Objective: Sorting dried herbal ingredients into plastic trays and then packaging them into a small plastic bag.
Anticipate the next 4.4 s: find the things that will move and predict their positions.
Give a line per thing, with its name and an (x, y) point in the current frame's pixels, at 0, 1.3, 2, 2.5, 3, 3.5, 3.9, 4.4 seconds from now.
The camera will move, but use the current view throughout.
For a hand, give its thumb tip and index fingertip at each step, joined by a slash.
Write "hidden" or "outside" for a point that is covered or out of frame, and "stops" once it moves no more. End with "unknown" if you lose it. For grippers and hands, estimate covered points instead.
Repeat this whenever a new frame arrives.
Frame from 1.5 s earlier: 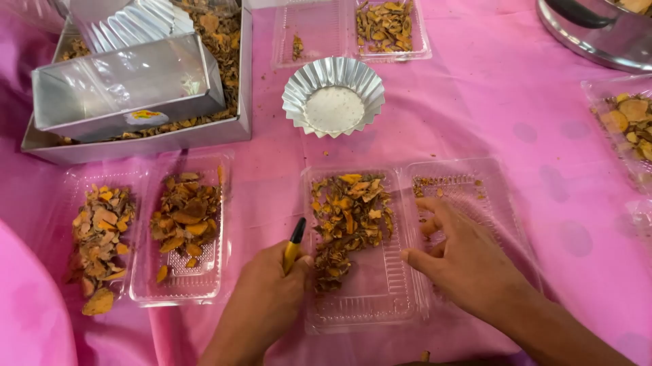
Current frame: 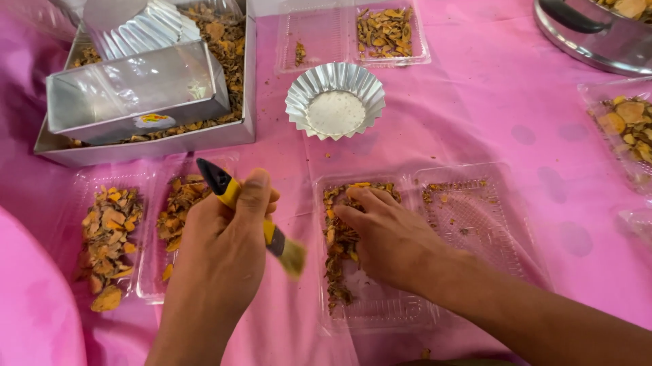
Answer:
yellow-handled paintbrush: (253, 219) (276, 219) (309, 201) (283, 192) (271, 198) (277, 202) (260, 207) (290, 226)
bunch of dried turmeric slices: hidden (368, 200) (385, 194) (379, 198) (383, 200) (380, 207) (378, 164) (333, 109)
left hand: (258, 171)/(286, 207) (275, 182)/(292, 225) (314, 187)/(330, 196) (278, 172)/(301, 188) (258, 177)/(270, 193) (267, 179)/(287, 198) (239, 192)/(252, 200) (276, 208)/(294, 222)
right hand: (377, 239)/(337, 209) (352, 199)/(350, 196) (384, 181)/(369, 203) (378, 187)/(369, 207) (387, 186)/(379, 201) (380, 195)/(366, 206) (372, 144)/(364, 164) (357, 79)/(357, 76)

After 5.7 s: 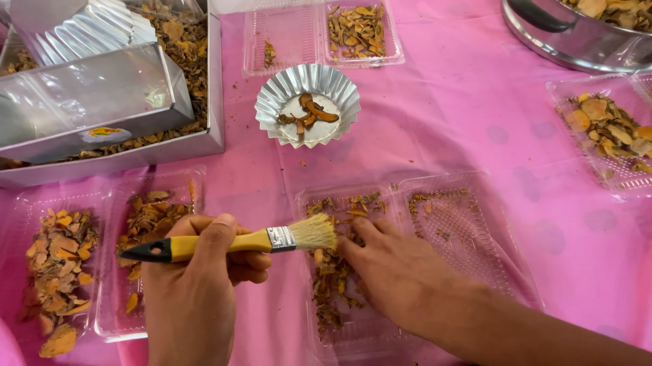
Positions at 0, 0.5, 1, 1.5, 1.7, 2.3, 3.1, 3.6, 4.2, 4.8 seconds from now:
yellow-handled paintbrush: (236, 243) (241, 250) (273, 244) (285, 247) (265, 257) (234, 265) (221, 261) (235, 259) (264, 249) (275, 264)
bunch of dried turmeric slices: hidden (354, 231) (370, 224) (370, 223) (360, 186) (311, 124) (311, 124) (311, 124) (311, 124) hidden
bunch of dried turmeric slices: hidden hidden hidden hidden hidden hidden hidden (335, 235) (344, 213) (316, 109)
left hand: (224, 219)/(238, 236) (230, 225)/(246, 243) (263, 220)/(288, 238) (282, 223)/(303, 243) (260, 230)/(277, 252) (224, 240)/(246, 259) (207, 235)/(224, 250) (227, 232)/(246, 251) (252, 229)/(274, 240) (247, 237)/(268, 251)
right hand: (367, 279)/(342, 250) (350, 239)/(334, 224) (366, 224)/(346, 217) (366, 222)/(349, 220) (364, 180)/(347, 182) (341, 157)/(340, 137) (325, 293)/(316, 243) (336, 255)/(328, 253) (341, 207)/(327, 207) (320, 156)/(317, 150)

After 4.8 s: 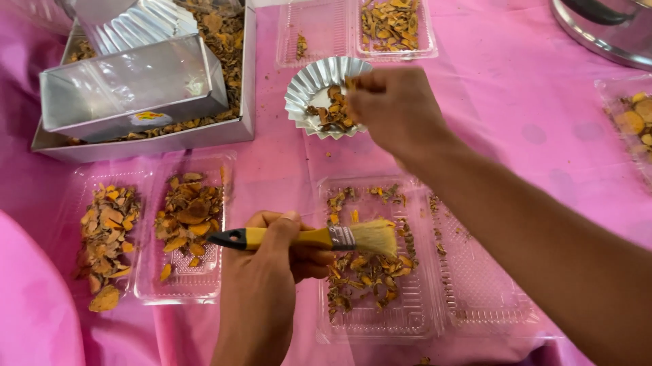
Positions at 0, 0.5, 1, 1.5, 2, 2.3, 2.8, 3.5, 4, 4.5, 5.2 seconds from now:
yellow-handled paintbrush: (304, 239) (254, 245) (248, 252) (269, 291) (309, 290) (262, 276) (288, 236) (255, 235) (223, 277) (317, 281) (325, 275)
bunch of dried turmeric slices: hidden hidden hidden hidden hidden (350, 259) (384, 234) (339, 105) stops
left hand: (279, 211)/(297, 226) (234, 220)/(253, 235) (240, 226)/(254, 248) (278, 236)/(288, 266) (325, 266)/(334, 284) (293, 225)/(286, 272) (286, 211)/(306, 229) (245, 205)/(269, 227) (271, 219)/(287, 251) (324, 276)/(317, 292) (340, 261)/(331, 283)
right hand: (350, 141)/(347, 136) (374, 204)/(347, 164) (397, 260)/(358, 224) (354, 289)/(336, 230) (353, 283)/(324, 251) (346, 265)/(341, 266) (377, 225)/(370, 216) (334, 82)/(335, 69) (344, 175)/(350, 146) (359, 224)/(367, 208) (358, 251)/(334, 218)

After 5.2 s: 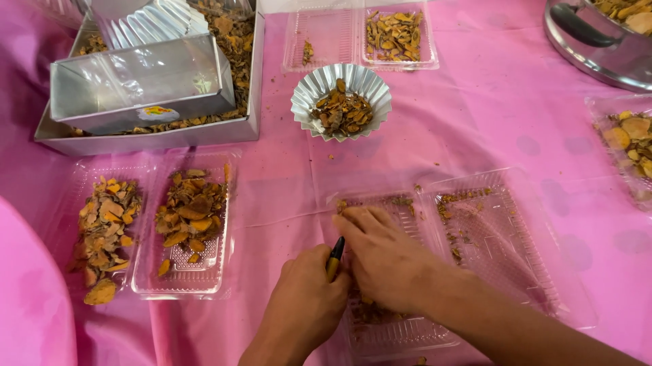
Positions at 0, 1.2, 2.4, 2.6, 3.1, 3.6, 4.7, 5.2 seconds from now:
yellow-handled paintbrush: (326, 280) (309, 323) (303, 326) (294, 324) (299, 319) (300, 311) stops
clear plastic clamshell tray: (438, 260) (446, 266) (433, 274) (427, 267) (434, 261) (427, 250) (436, 262) (430, 259)
bunch of dried turmeric slices: hidden (360, 279) (344, 118) (335, 116) stops
left hand: (341, 266)/(332, 287) (333, 268)/(339, 276) (326, 277)/(323, 286) (320, 274)/(322, 286) (332, 269)/(337, 276) (334, 267)/(338, 277) (339, 264)/(340, 277) (334, 267)/(336, 278)
right hand: (359, 257)/(335, 224) (354, 303)/(344, 273) (380, 99)/(363, 88) (387, 91)/(371, 100) (390, 210)/(399, 211) (348, 223)/(349, 208) (346, 266)/(338, 260) (413, 297)/(412, 273)

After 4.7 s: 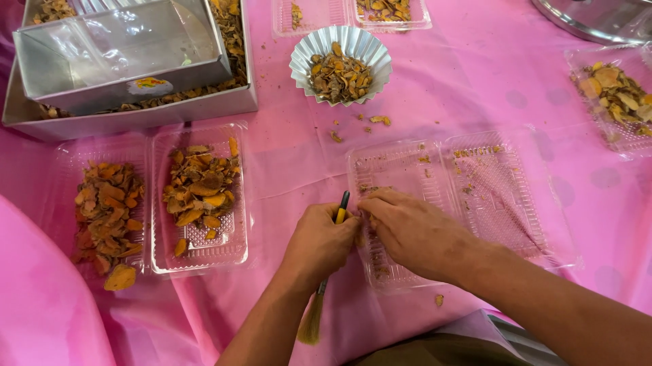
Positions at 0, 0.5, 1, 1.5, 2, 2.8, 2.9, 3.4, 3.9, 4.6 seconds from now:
yellow-handled paintbrush: (326, 268) (325, 268) (326, 268) (325, 268) (326, 266) (327, 266) (329, 266) (334, 265) (338, 261) (341, 262)
clear plastic clamshell tray: (452, 208) (448, 206) (451, 210) (454, 210) (454, 210) (451, 213) (453, 211) (467, 205) (467, 200) (465, 200)
left hand: (361, 221)/(363, 233) (357, 224)/(360, 234) (360, 224)/(362, 234) (354, 225)/(351, 234) (363, 220)/(347, 233) (360, 222)/(360, 234) (363, 221)/(363, 234) (357, 227)/(359, 235) (360, 225)/(364, 233) (361, 221)/(363, 229)
right hand: (373, 221)/(362, 217) (431, 243)/(427, 223) (409, 244)/(402, 230) (396, 253)/(379, 198) (378, 241)/(360, 206) (375, 235)/(371, 224) (375, 232)/(370, 221) (399, 183)/(395, 181) (395, 93)/(394, 80) (407, 238)/(386, 213)

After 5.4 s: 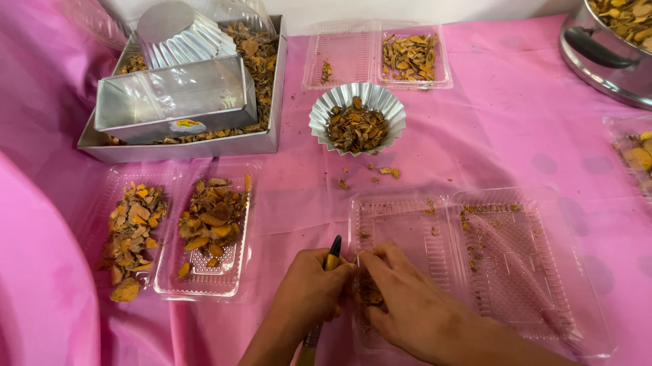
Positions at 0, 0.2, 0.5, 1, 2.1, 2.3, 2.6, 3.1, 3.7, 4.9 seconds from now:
yellow-handled paintbrush: (320, 301) (320, 306) (321, 314) (319, 311) (320, 308) (321, 310) (322, 309) (321, 308) (322, 273) (317, 278)
clear plastic clamshell tray: (458, 268) (459, 270) (461, 269) (461, 268) (461, 268) (460, 267) (461, 267) (465, 267) (461, 266) (437, 224)
left hand: (352, 268)/(345, 280) (353, 269)/(346, 281) (354, 271)/(346, 283) (349, 274)/(346, 285) (350, 273)/(348, 284) (347, 274)/(343, 283) (346, 277)/(343, 284) (350, 276)/(347, 290) (353, 251)/(346, 261) (336, 241)/(336, 248)
right hand: (371, 309)/(355, 266) (373, 305)/(362, 278) (377, 292)/(367, 284) (374, 293)/(371, 295) (372, 308)/(366, 308) (384, 311)/(375, 314) (401, 318)/(389, 318) (380, 124)/(384, 102) (414, 259)/(408, 240) (426, 273)/(443, 289)

